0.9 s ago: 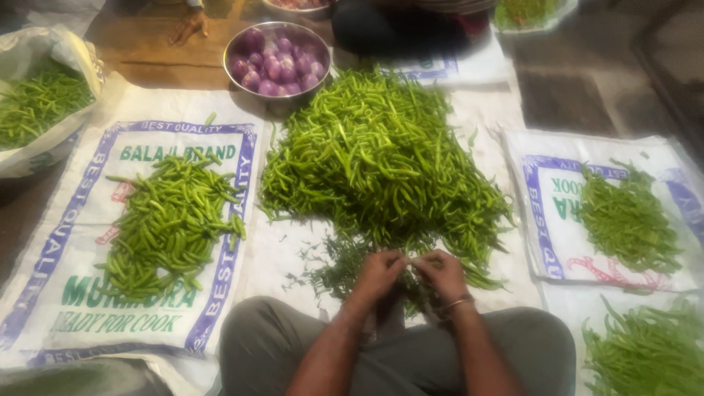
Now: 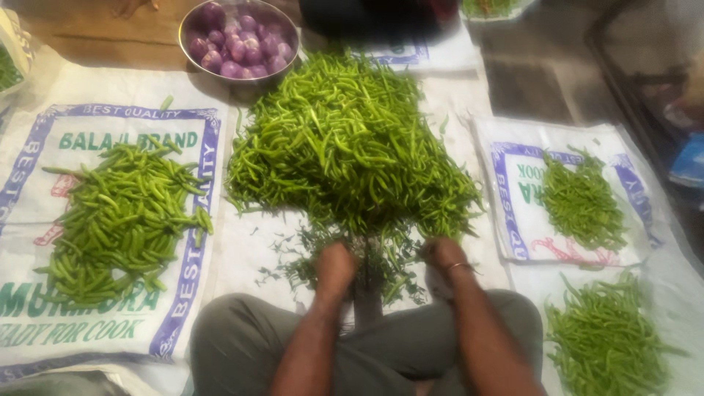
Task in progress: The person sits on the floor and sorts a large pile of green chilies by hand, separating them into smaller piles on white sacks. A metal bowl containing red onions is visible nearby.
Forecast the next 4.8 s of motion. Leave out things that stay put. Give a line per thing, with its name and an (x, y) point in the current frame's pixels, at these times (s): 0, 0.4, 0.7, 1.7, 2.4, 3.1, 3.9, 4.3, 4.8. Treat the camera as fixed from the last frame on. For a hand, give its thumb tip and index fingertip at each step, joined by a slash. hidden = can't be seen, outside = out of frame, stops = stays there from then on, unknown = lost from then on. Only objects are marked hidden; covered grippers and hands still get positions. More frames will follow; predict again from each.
green chili: hidden hidden (414, 249) (373, 244) (237, 192) hidden hidden hidden hidden
green chili: hidden hidden hidden hidden hidden (390, 248) (508, 264) hidden hidden
left hand: (352, 257)/(345, 253) (356, 253)/(351, 247) (357, 244)/(353, 242) (375, 250)/(377, 239) (257, 212)/(251, 206) (388, 247)/(387, 242) (321, 236)/(319, 231) (354, 256)/(344, 250) (387, 246)/(383, 242)
right hand: (426, 253)/(427, 245) (430, 250)/(433, 244) (399, 252)/(397, 245) (391, 247)/(388, 243) (465, 218)/(457, 223) (396, 258)/(394, 255) (439, 238)/(428, 248) (404, 265)/(416, 266) (402, 268)/(399, 263)

